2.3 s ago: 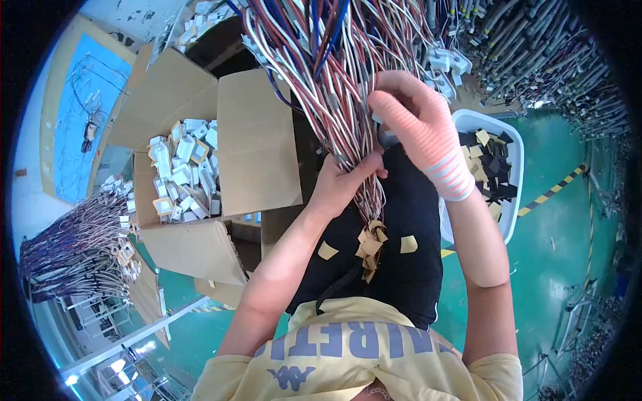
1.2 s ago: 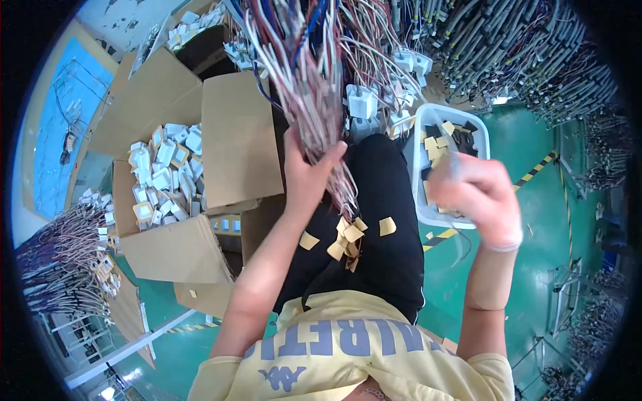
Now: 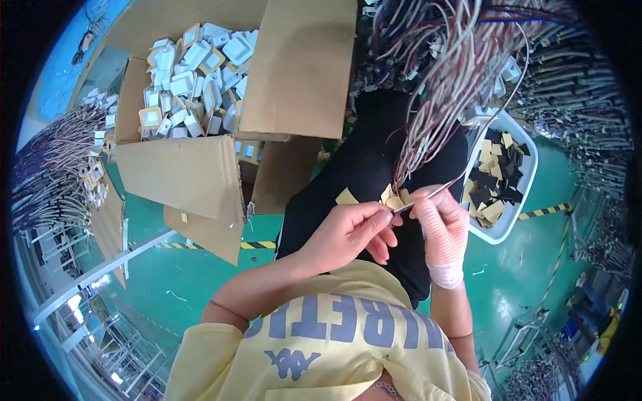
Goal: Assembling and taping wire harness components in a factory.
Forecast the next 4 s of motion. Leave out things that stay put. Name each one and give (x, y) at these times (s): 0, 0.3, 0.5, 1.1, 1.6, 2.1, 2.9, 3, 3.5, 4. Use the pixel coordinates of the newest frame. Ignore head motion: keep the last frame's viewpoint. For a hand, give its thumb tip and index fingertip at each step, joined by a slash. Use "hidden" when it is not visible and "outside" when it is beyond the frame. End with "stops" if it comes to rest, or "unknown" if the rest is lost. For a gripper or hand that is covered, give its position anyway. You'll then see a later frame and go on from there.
red and white wire lead: (441, 187) (460, 192) (482, 215) (473, 210) (481, 230) (462, 241) (486, 235) (488, 240) (469, 211) (463, 199)
white plastic housing with yellow rim: hidden hidden hidden (205, 68) (418, 240) (408, 239) (410, 252) (410, 256) (408, 251) (415, 256)
grey tape roll: hidden (438, 232) (463, 243) (450, 243) hidden hidden hidden hidden (464, 250) (459, 243)
left hand: (387, 216)/(396, 228) (398, 224)/(397, 215) (224, 72)/(227, 67) (197, 79)/(204, 81) (377, 221)/(391, 232) (418, 249)/(424, 195) (426, 280)/(432, 227) (427, 282)/(431, 234) (419, 273)/(421, 237) (423, 255)/(432, 242)
right hand: (422, 203)/(412, 208) (429, 222)/(428, 214) (470, 226)/(462, 230) (459, 229)/(449, 231) (454, 257)/(449, 253) (432, 259)/(430, 258) (444, 242)/(450, 238) (447, 249)/(453, 244) (462, 219)/(442, 227) (452, 213)/(437, 214)

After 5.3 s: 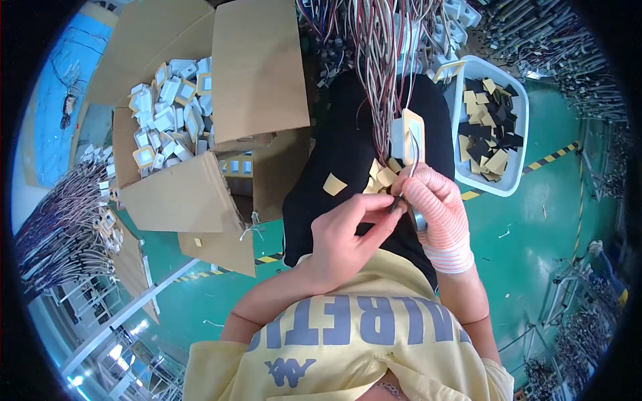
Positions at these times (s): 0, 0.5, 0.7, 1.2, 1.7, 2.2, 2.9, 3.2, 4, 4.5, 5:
red and white wire lead: (414, 168) (419, 169) (412, 169) (407, 175) (422, 177) (439, 174) (404, 151) (430, 149) (439, 136) (490, 122) (492, 116)
white plastic housing with yellow rim: (408, 138) (426, 137) (417, 138) (411, 141) (427, 141) (448, 147) (420, 106) (442, 98) (452, 84) (460, 77) (469, 78)
grey tape roll: (418, 218) (418, 220) (410, 217) (407, 223) (419, 218) (430, 217) hidden hidden hidden hidden (512, 162)
strip of black and yellow foam pads: hidden hidden hidden hidden hidden hidden (481, 132) (470, 140) (466, 153) (489, 150) (500, 144)
left hand: (395, 217)/(387, 199) (343, 170)/(387, 161) (325, 159)/(400, 145) (373, 189)/(399, 144) (379, 212)/(379, 148) (377, 216)/(379, 167) (391, 187)/(392, 195) (420, 181)/(428, 186) (432, 157)/(442, 159) (486, 139)/(481, 136) (492, 133)/(491, 134)
right hand: (407, 185)/(401, 200) (404, 188)/(404, 202) (396, 189)/(396, 195) (389, 197)/(390, 201) (411, 185)/(412, 196) (423, 185)/(422, 196) (488, 152)/(487, 147) (481, 157)/(486, 155) (482, 149)/(483, 151) (498, 158)/(503, 153) (503, 157)/(507, 150)

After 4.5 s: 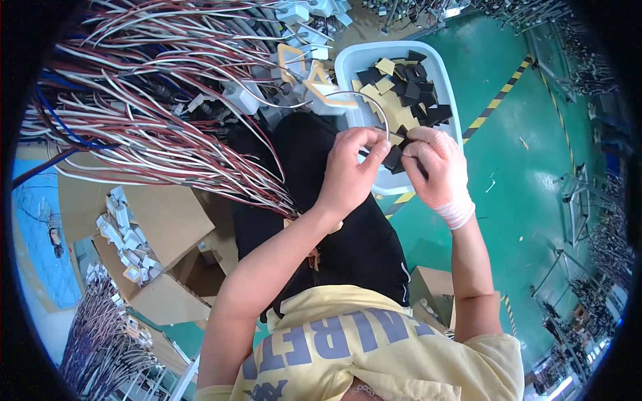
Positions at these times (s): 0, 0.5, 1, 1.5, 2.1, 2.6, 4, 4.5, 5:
red and white wire lead: (385, 122) (381, 116) (389, 110) (363, 112) (354, 105) (316, 84) (334, 116) (369, 128) (378, 133)
white plastic housing with yellow rim: (326, 93) (333, 90) (351, 76) (344, 77) (345, 72) (323, 48) (332, 82) (346, 86) (352, 87)
grey tape roll: hidden (430, 156) (446, 161) hidden hidden hidden (432, 171) (426, 165) (421, 159)
strip of black and yellow foam pads: (395, 155) (405, 143) (413, 139) (397, 138) (374, 163) (349, 149) (358, 142) (376, 138) (377, 157)
left hand: (385, 147)/(381, 143) (387, 138)/(390, 137) (393, 139)/(392, 138) (374, 143)/(370, 140) (361, 136)/(363, 142) (310, 104)/(333, 96) (343, 143)/(352, 138) (369, 160)/(368, 162) (370, 168)/(370, 168)
right hand: (410, 158)/(413, 152) (416, 155)/(418, 145) (433, 135)/(424, 114) (434, 127)/(438, 112) (415, 163)/(378, 133) (412, 177)/(417, 171) (415, 135)/(406, 131) (391, 124)/(387, 129) (403, 131)/(401, 137)

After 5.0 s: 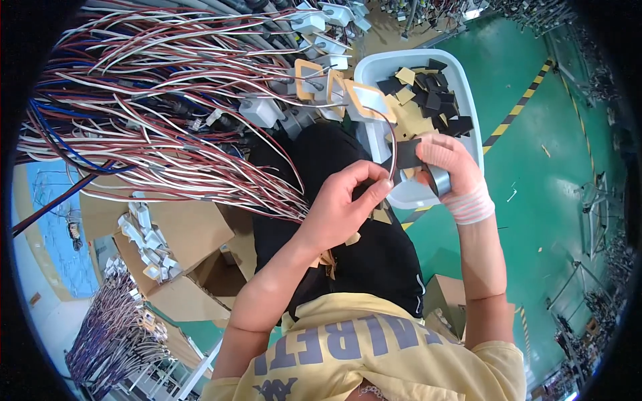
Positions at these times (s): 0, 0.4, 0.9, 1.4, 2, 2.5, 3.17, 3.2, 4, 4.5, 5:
red and white wire lead: (394, 150) (375, 155) (383, 170) (359, 138) (342, 149) (356, 158) (304, 238) (304, 238) (312, 229) stops
white plastic housing with yellow rim: (368, 102) (355, 110) (360, 119) (337, 116) (327, 123) (335, 131) (284, 209) (283, 210) (294, 181) (293, 182) (289, 196)
grey tape roll: (436, 178) (450, 162) (440, 171) (412, 200) hidden hidden (397, 286) (391, 287) (344, 281) (369, 296) (335, 290)
strip of black and yellow foam pads: (393, 175) (370, 195) (359, 218) (381, 177) (410, 158) hidden hidden hidden hidden hidden hidden
black foam pad: hidden hidden hidden hidden (356, 159) (372, 177) (362, 246) (355, 248) (311, 255) (308, 255) (314, 263)
left hand: (386, 186)/(386, 185) (371, 190)/(375, 193) (373, 202)/(375, 207) (362, 163)/(378, 155) (334, 167)/(350, 159) (349, 182)/(376, 166) (299, 255)/(312, 253) (302, 259)/(312, 256) (309, 268)/(305, 251) (304, 266)/(305, 251) (314, 276)/(316, 261)
right hand: (419, 149)/(418, 155) (432, 159)/(429, 132) (422, 147)/(420, 145) (392, 199)/(389, 172) (430, 179)/(420, 146) (369, 198)/(372, 183) (376, 254)/(385, 261) (369, 259)/(379, 264) (320, 263)/(326, 268) (342, 286)/(334, 250) (315, 273)/(314, 262)

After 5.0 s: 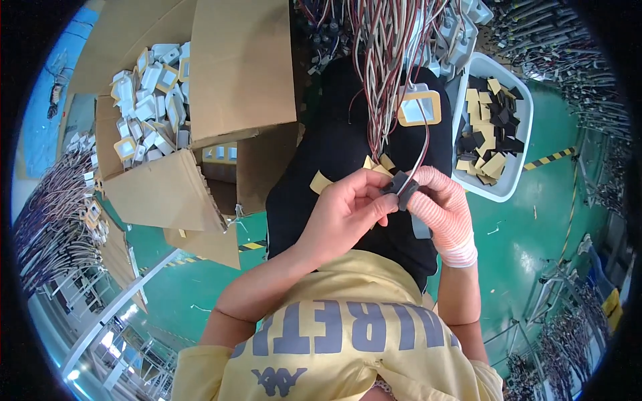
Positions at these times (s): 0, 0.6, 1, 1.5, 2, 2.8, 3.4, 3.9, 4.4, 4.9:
red and white wire lead: (422, 153) (441, 172) (461, 203) (434, 226) (408, 252) (448, 236) (403, 156) (381, 145) (366, 212) (368, 208)
white plastic housing with yellow rim: (418, 106) (443, 127) (452, 146) (430, 172) (394, 287) (390, 287) (389, 222) (382, 205) (364, 197) (366, 200)
grey tape roll: (420, 226) (422, 236) (436, 264) (423, 293) (434, 289) (430, 277) (447, 262) (402, 279) (384, 264) (383, 268)
black foam pad: (401, 188) (409, 199) (416, 228) (422, 261) (391, 283) (403, 267) (387, 191) (377, 174) (359, 173) (359, 176)
left hand: (395, 204)/(396, 188) (396, 213)/(398, 198) (393, 229)/(391, 196) (429, 152)/(449, 138) (388, 262)/(411, 260) (382, 275)/(403, 263) (346, 179)/(400, 186) (334, 169)/(386, 162) (307, 161)/(368, 158) unknown
right hand: (408, 198)/(403, 186) (412, 203)/(408, 193) (432, 231)/(424, 235) (425, 267)/(420, 255) (424, 273)/(418, 256) (424, 253)/(430, 262) (469, 227)/(437, 226) (386, 254)/(386, 244) (368, 250)/(366, 250) (368, 251)/(364, 253)

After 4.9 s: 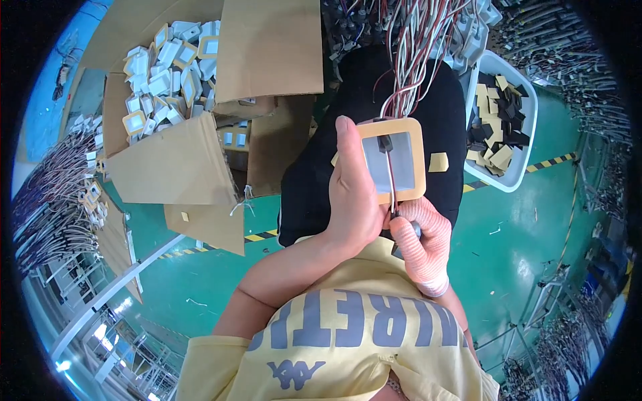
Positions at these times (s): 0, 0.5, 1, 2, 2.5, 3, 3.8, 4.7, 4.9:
red and white wire lead: (391, 178) (397, 179) (425, 125) (442, 134) (459, 157) (463, 160) (465, 168) (465, 178) (479, 189)
white plastic housing with yellow rim: (395, 164) (399, 165) (408, 173) (413, 183) (415, 198) (415, 203) (414, 208) (409, 208) (417, 226)
grey tape roll: (406, 241) (408, 241) (465, 208) (467, 208) (467, 197) (466, 186) (475, 223) (440, 161) (440, 181)
black foam pad: (389, 140) (392, 141) (417, 152) (426, 168) (433, 189) (435, 194) hidden hidden hidden
right hand: (391, 223)/(386, 225) (400, 221)/(396, 214) (539, 181)/(465, 124) (446, 201)/(448, 193) (450, 175)/(448, 180) (446, 188)/(437, 185) (457, 241)/(456, 202) (486, 271)/(439, 191) (469, 243)/(477, 199)

